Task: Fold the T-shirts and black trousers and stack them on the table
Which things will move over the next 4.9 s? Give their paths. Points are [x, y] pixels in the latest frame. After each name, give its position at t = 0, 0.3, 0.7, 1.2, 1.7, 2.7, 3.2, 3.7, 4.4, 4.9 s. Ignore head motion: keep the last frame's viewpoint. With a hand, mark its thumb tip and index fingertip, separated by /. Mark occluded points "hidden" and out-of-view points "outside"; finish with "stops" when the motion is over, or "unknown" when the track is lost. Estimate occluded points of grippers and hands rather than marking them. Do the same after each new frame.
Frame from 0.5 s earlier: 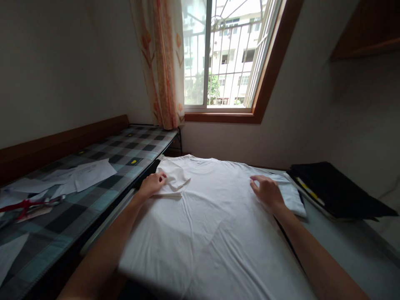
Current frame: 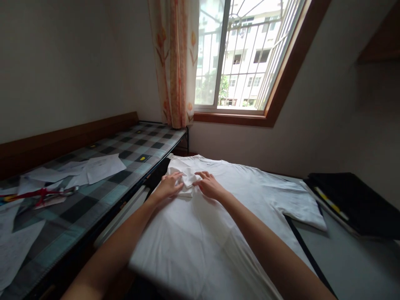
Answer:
left hand: [183, 184]/[184, 176] [189, 189]/[187, 177] [185, 197]/[190, 196] [177, 192]/[179, 190] [175, 178]/[176, 177] [178, 165]/[174, 164] [175, 159]/[173, 161] [173, 159]/[172, 157] [193, 185]/[189, 174] [192, 188]/[190, 177]
right hand: [200, 185]/[192, 186] [199, 173]/[193, 168] [205, 179]/[201, 171] [205, 171]/[201, 170] [206, 178]/[202, 178] [201, 183]/[197, 183] [197, 183]/[193, 180] [198, 183]/[194, 185] [193, 185]/[195, 178] [223, 189]/[226, 180]

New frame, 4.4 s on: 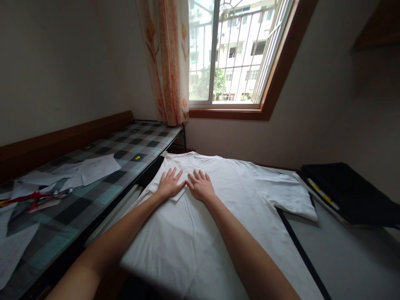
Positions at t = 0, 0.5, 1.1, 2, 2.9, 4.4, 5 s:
right hand: [186, 182]/[188, 175] [217, 185]/[220, 176] [280, 185]/[287, 184] [285, 187]/[276, 180] [278, 183]/[297, 182] [253, 177]/[263, 174] [235, 167]/[236, 164]

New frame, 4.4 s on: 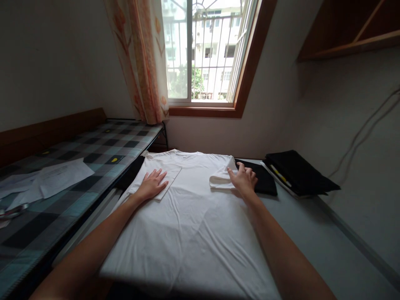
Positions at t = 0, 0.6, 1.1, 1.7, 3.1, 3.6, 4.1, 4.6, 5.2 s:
left hand: [167, 182]/[167, 173] [167, 182]/[167, 173] [167, 180]/[167, 172] [207, 163]/[204, 160] [197, 171]/[199, 170] [209, 169]/[210, 165] [229, 195]/[221, 171] [231, 195]/[219, 171] [215, 176]/[207, 165]
right hand: [229, 168]/[237, 165] [214, 161]/[215, 157] unknown

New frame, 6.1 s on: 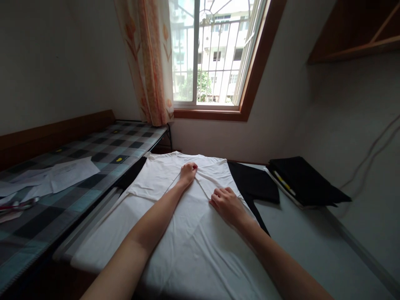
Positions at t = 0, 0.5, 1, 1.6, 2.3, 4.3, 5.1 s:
white T-shirt: [187, 202] [185, 202] [185, 203] [185, 203] [185, 203] [178, 225] [173, 239]
left hand: [196, 168]/[198, 169] [197, 168]/[199, 168] [225, 193]/[223, 179] [226, 194]/[223, 178] [189, 181]/[190, 174] [97, 230]/[102, 216] [108, 242]/[114, 229]
right hand: [210, 200]/[213, 202] [211, 199]/[214, 202] [227, 192]/[230, 182] [230, 191]/[228, 178] [227, 192]/[226, 181] [255, 264]/[261, 255] outside

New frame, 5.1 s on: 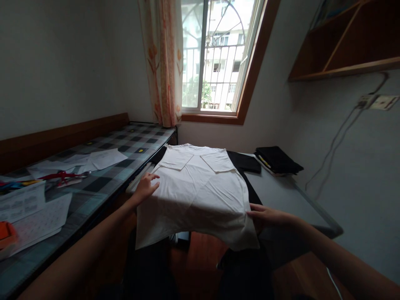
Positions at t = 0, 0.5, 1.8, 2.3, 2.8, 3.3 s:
white T-shirt: [196, 182] [195, 183] [193, 177] [190, 175] stops
left hand: [159, 183]/[160, 179] [234, 214]/[223, 187] [208, 210]/[203, 214] [211, 233]/[205, 232] [202, 224]/[201, 216] [198, 190]/[198, 191]
right hand: [245, 213]/[238, 210] [220, 190]/[222, 191] [224, 158]/[225, 159] [204, 154]/[206, 153] [196, 164]/[196, 160] [197, 164]/[196, 164]

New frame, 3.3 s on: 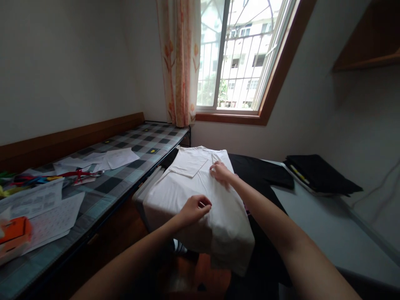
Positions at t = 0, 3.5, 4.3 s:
left hand: [212, 207]/[212, 208] [215, 149]/[216, 147] [217, 177]/[216, 166]
right hand: [211, 171]/[210, 170] [211, 216]/[210, 215] [208, 218]/[206, 213]

